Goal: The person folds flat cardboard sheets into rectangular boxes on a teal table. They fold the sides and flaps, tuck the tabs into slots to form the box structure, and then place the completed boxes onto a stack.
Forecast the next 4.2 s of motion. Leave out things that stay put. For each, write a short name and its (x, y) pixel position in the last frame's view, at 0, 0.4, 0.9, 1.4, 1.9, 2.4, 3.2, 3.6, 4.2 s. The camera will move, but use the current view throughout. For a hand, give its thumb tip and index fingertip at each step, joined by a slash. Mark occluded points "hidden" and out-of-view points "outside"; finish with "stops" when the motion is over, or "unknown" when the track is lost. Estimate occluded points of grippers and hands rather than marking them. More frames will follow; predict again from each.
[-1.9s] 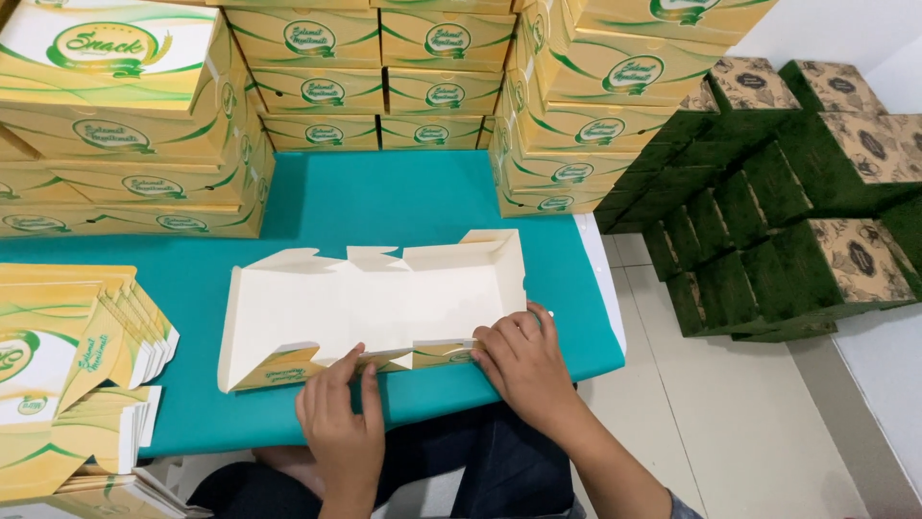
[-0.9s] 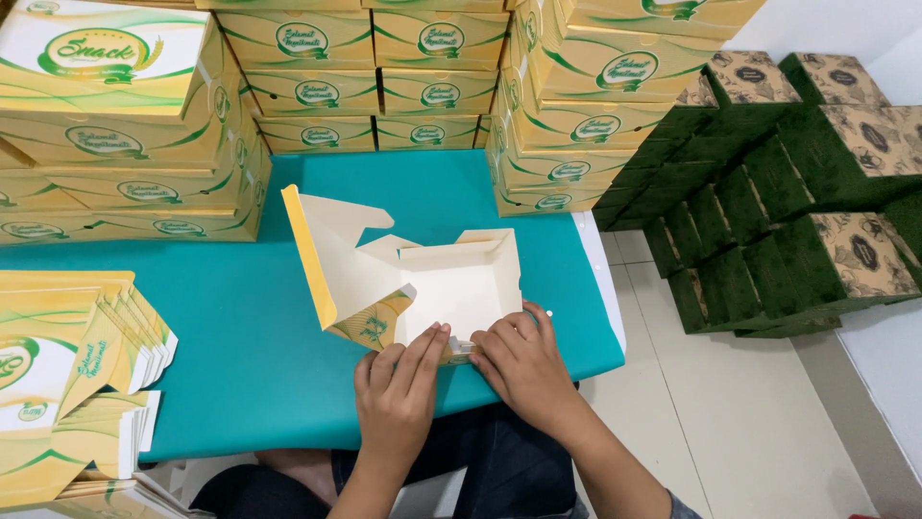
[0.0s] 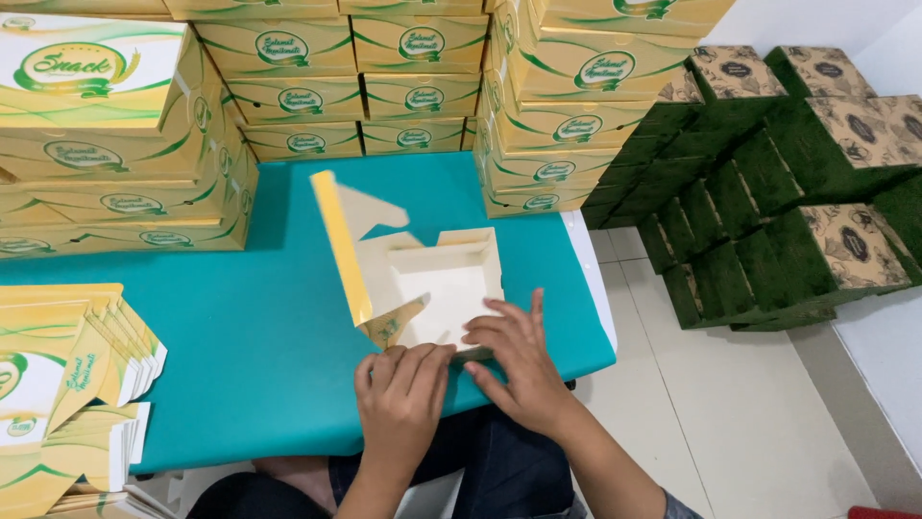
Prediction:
yellow and white cardboard snack box: (415, 277) (411, 252) (365, 239) (356, 198) (371, 198) (371, 199) (393, 192) (388, 200) (382, 199)
left hand: (445, 356)/(451, 348) (356, 343)/(367, 306) (445, 312)/(409, 267) (382, 288)/(378, 275) (380, 287)/(380, 273) (379, 287)/(382, 271) (388, 269)/(383, 254) (369, 265)/(363, 257) (379, 260)/(373, 252)
right hand: (466, 366)/(462, 344) (496, 318)/(490, 285) (444, 331)/(428, 304) (395, 260)/(375, 228) (411, 251)/(413, 238) (407, 259)/(405, 254) (415, 260)/(399, 247) (416, 261)/(399, 250) (415, 261)/(405, 252)

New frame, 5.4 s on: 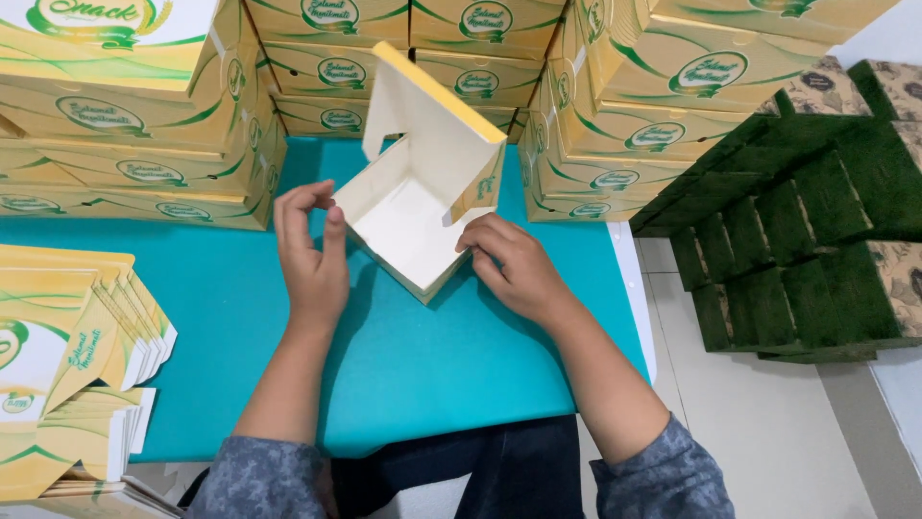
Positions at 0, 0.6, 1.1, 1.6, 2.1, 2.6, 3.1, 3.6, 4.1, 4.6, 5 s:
yellow and white cardboard snack box: (419, 187) (428, 238) (428, 232) (422, 233) (425, 231) (426, 231) (424, 229) (422, 224) (419, 224) (424, 224) (425, 202)
left hand: (331, 207)/(331, 188) (373, 233)/(347, 180) (370, 228)/(345, 181) (355, 222)/(342, 183) (353, 225)/(341, 183) (353, 224)/(342, 181) (357, 226)/(337, 177) (361, 231)/(341, 176) (356, 226)/(340, 171) (364, 240)/(363, 179) (374, 229)/(374, 210)
right hand: (472, 249)/(457, 249) (498, 223)/(510, 200) (507, 217)/(506, 190) (506, 218)/(502, 192) (503, 215)/(501, 192) (508, 214)/(504, 190) (496, 221)/(497, 193) (491, 234)/(490, 184) (488, 238)/(487, 188) (477, 258)/(470, 207) (474, 239)/(467, 212)

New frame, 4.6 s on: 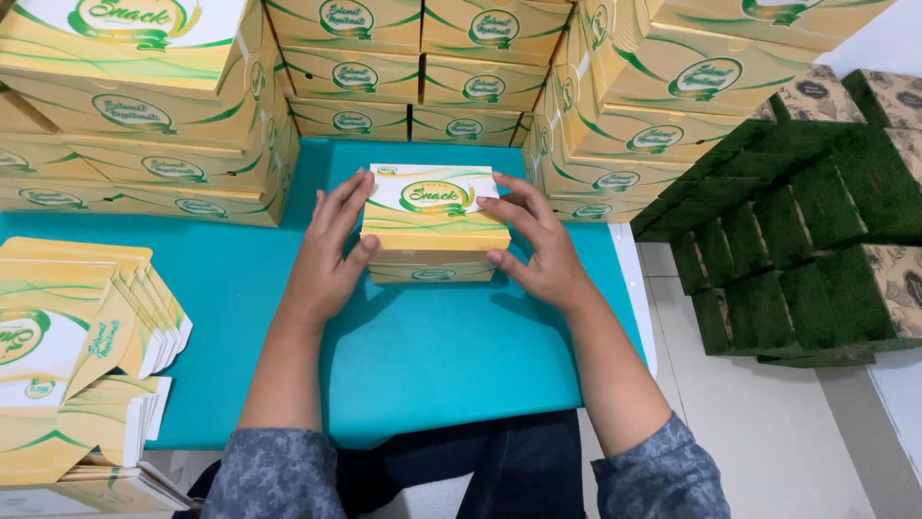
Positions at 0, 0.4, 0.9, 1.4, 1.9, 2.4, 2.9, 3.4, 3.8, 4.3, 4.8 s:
yellow and white cardboard snack box: (434, 219) (434, 199) (435, 198) (435, 197) (436, 195) (436, 194) (436, 194) (435, 195) (427, 195) (423, 201) (422, 209)
left hand: (377, 232)/(376, 175) (384, 225)/(385, 206) (380, 221)/(385, 212) (378, 223)/(378, 222) (380, 223)/(377, 222) (384, 229)/(378, 222) (373, 230)/(376, 220) (384, 234)/(378, 226) (365, 215)/(353, 204) (369, 221)/(357, 211) (341, 215)/(356, 195)
right hand: (484, 252)/(478, 203) (480, 235)/(474, 209) (483, 234)/(473, 212) (484, 234)/(478, 209) (488, 228)/(486, 214) (485, 231)/(488, 224) (485, 231)/(488, 225) (479, 244)/(485, 230) (467, 251)/(486, 198) (447, 286)/(484, 213) (442, 277)/(476, 187)

